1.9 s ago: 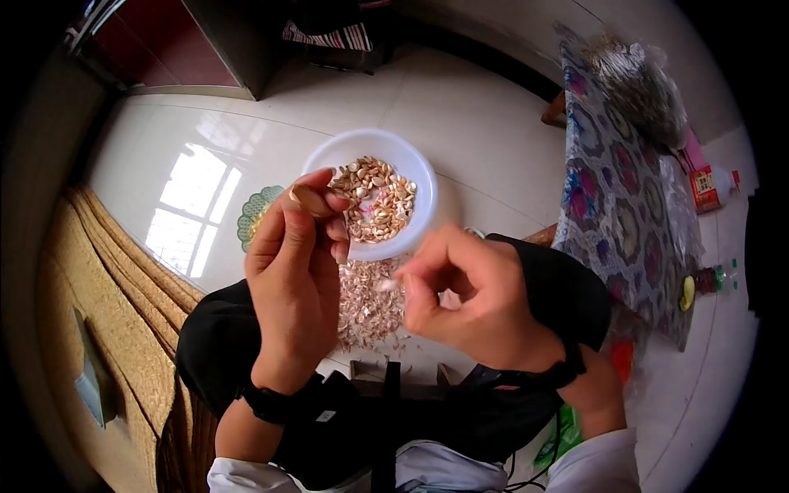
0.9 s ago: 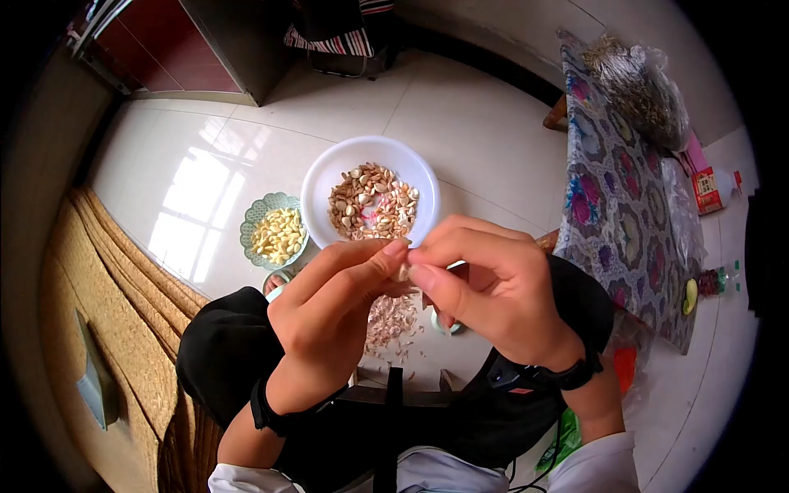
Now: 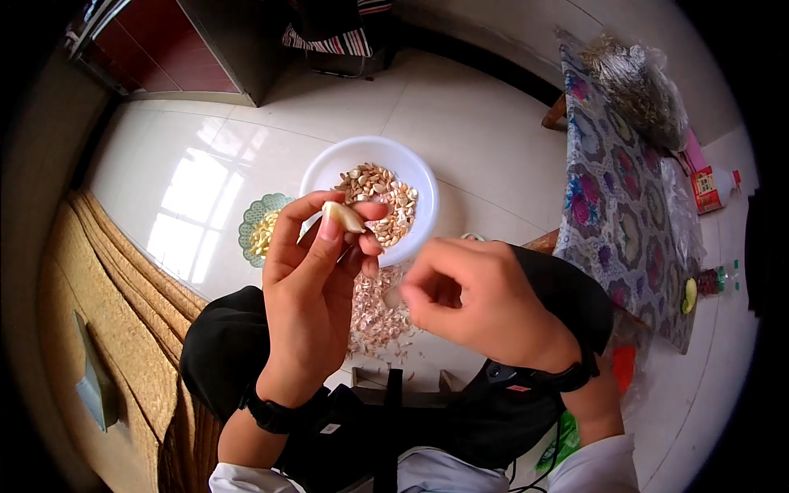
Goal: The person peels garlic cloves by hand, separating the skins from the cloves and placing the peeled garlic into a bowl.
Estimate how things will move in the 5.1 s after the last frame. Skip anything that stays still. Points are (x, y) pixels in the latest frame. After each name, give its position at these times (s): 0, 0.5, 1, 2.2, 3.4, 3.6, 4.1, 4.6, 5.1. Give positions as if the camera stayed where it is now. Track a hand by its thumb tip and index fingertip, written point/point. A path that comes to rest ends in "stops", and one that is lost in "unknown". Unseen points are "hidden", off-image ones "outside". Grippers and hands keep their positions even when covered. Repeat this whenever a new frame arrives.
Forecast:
garlic clove: (344, 217) (393, 263) (399, 286) hidden (396, 263) (340, 249) (401, 273) (406, 314) (388, 283)
left hand: (326, 217)/(341, 193) (386, 267)/(385, 254) (391, 298)/(389, 279) (375, 311)/(382, 272) (380, 282)/(383, 262) (315, 254)/(318, 232) (364, 281)/(375, 260) (387, 325)/(382, 320) (360, 295)/(370, 261)
right hand: (414, 293)/(423, 281) (403, 283)/(411, 258) (418, 292)/(418, 275) (410, 296)/(399, 280) (419, 278)/(432, 269) (433, 267)/(441, 256) (407, 293)/(416, 268) (427, 312)/(428, 310) (406, 297)/(398, 287)

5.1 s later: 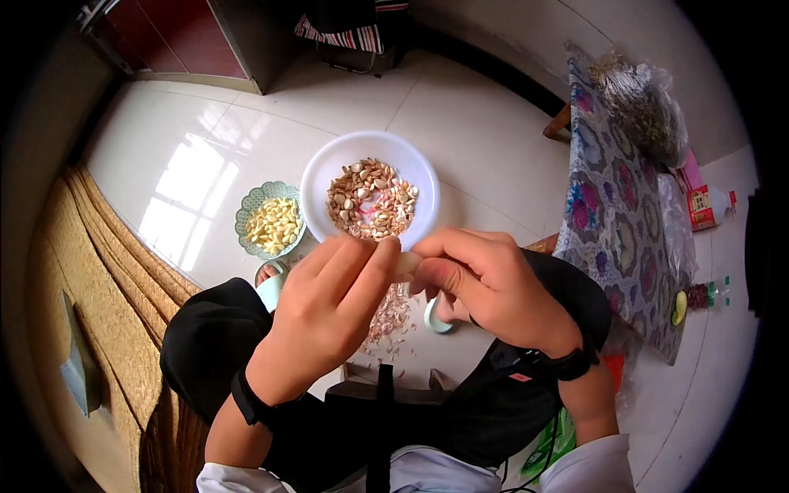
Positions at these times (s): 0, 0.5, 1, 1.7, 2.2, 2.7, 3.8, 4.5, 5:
garlic clove: (408, 264) (417, 260) (417, 272) (411, 279) (413, 256) (415, 248) hidden hidden hidden
left hand: (378, 276)/(395, 239) (407, 244)/(402, 279) (396, 272)/(396, 275) (394, 245)/(399, 279) (410, 239)/(388, 260) (395, 222)/(396, 254) (279, 213)/(284, 214) (337, 357)/(346, 339) unknown
right hand: (425, 279)/(417, 269) (433, 266)/(434, 255) (441, 284)/(420, 265) (434, 295)/(428, 283) (440, 263)/(435, 258) (451, 273)/(441, 258) (423, 222)/(435, 217) (366, 198)/(365, 195) unknown

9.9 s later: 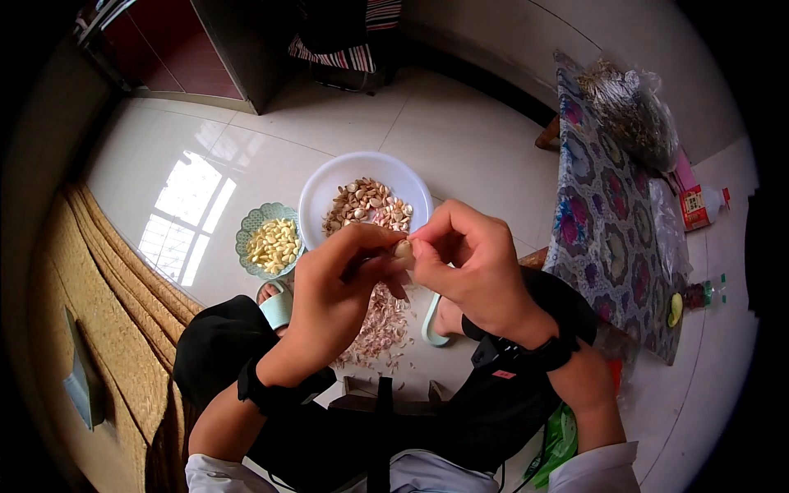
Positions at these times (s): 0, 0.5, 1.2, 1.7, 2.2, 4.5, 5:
garlic clove: (403, 250) (395, 248) (336, 213) (363, 230) (387, 245) hidden hidden
left hand: (394, 260)/(396, 243) (385, 248)/(388, 229) (330, 215)/(337, 181) (345, 225)/(362, 203) (378, 255)/(377, 232) unknown
right hand: (414, 250)/(418, 247) (428, 239)/(430, 239) (426, 244)/(425, 237) (396, 257)/(394, 236) (406, 249)/(406, 241) unknown

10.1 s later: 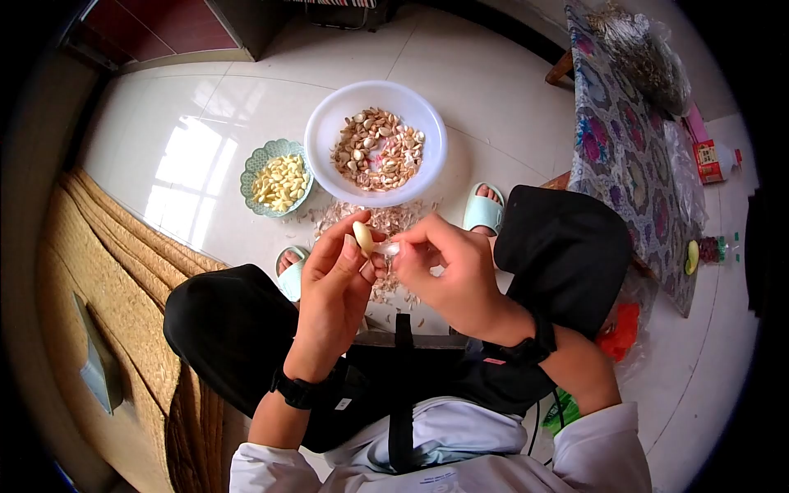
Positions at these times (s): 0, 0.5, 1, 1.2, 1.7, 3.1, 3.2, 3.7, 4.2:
garlic clove: (364, 238) (348, 241) (349, 256) (366, 267) (376, 279) hidden hidden hidden hidden
left hand: (355, 239)/(367, 220) (333, 239)/(342, 219) (329, 248)/(335, 258) (361, 264)/(356, 262) (372, 280)/(372, 269) (369, 212)/(367, 214) (393, 232)/(390, 227) (408, 259)/(416, 231) (414, 247)/(421, 224)
right hand: (400, 253)/(405, 247) (406, 259)/(417, 254) (385, 291)/(382, 268) (380, 277)/(385, 262) (408, 277)/(406, 276) (394, 226)/(398, 222) (388, 200)/(393, 201) (396, 154)/(394, 151) (380, 160)/(379, 152)

